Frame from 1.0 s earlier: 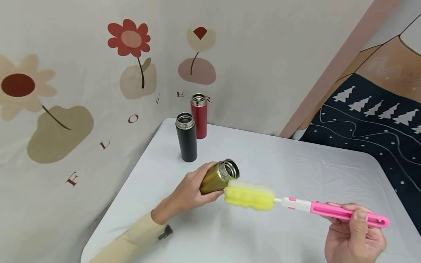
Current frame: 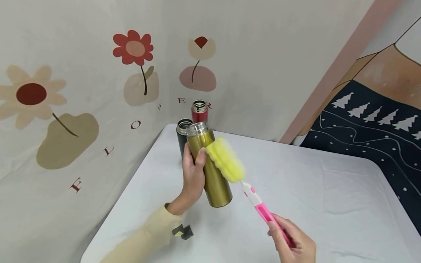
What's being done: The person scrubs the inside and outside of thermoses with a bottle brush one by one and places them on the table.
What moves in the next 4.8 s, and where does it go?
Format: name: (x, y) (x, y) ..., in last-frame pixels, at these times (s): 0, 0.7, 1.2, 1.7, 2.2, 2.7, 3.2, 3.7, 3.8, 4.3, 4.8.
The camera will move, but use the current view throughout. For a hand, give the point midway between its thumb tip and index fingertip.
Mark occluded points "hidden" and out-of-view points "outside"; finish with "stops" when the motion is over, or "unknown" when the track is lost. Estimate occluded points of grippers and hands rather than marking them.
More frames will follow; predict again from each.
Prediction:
gold thermos: (210, 167) (204, 154) (219, 169) (194, 146) (215, 162) (217, 171) (192, 152) (208, 166) (212, 171) (209, 170) (185, 154)
pink-handled yellow sponge bottle brush: (252, 195) (244, 205) (245, 181) (247, 208) (250, 202) (246, 186) (245, 222) (239, 210) (240, 201) (237, 191) (241, 224)
left hand: (196, 145) (187, 133) (210, 149) (183, 126) (205, 140) (210, 149) (183, 132) (193, 144) (198, 149) (200, 147) (172, 130)
right hand: (266, 221) (246, 233) (242, 212) (247, 240) (247, 232) (242, 219) (247, 251) (241, 240) (240, 232) (236, 226) (245, 252)

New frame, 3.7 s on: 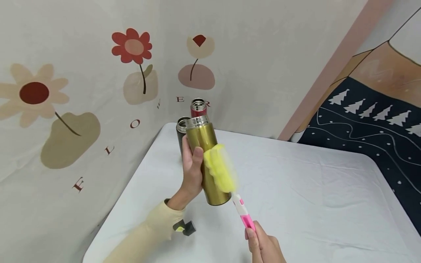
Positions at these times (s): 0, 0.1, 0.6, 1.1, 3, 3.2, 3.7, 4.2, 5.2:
gold thermos: (209, 162) (213, 167) (210, 166) (186, 151) (204, 165) (215, 173) (204, 163) (191, 152) (204, 167)
pink-handled yellow sponge bottle brush: (239, 205) (240, 197) (237, 187) (241, 219) (237, 209) (240, 193) (234, 201) (234, 198) (233, 190)
left hand: (193, 141) (198, 146) (200, 144) (173, 128) (193, 141) (205, 150) (194, 142) (179, 131) (194, 146)
right hand: (242, 235) (240, 227) (237, 221) (245, 247) (239, 237) (240, 225) (235, 231) unknown

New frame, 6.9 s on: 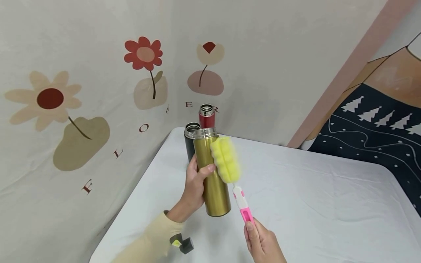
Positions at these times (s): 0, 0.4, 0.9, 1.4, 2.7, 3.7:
gold thermos: (211, 174) (188, 153) (178, 146) (176, 144) (179, 152) (207, 155)
pink-handled yellow sponge bottle brush: (240, 198) (242, 218) (257, 210) (239, 216) (243, 227) (259, 226)
left hand: (207, 158) (183, 137) (167, 130) (164, 129) (170, 141) (199, 144)
right hand: (241, 233) (247, 248) (261, 235) (250, 242) (255, 254) (269, 253)

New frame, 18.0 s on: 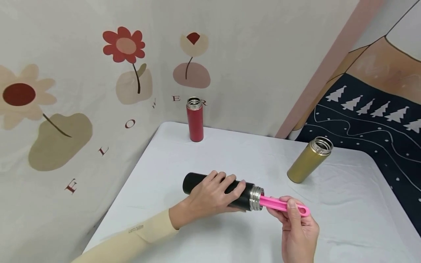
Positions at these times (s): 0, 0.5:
pink-handled yellow sponge bottle brush: (259, 200) (278, 203)
left hand: (240, 197) (228, 195)
right hand: (280, 199) (315, 200)

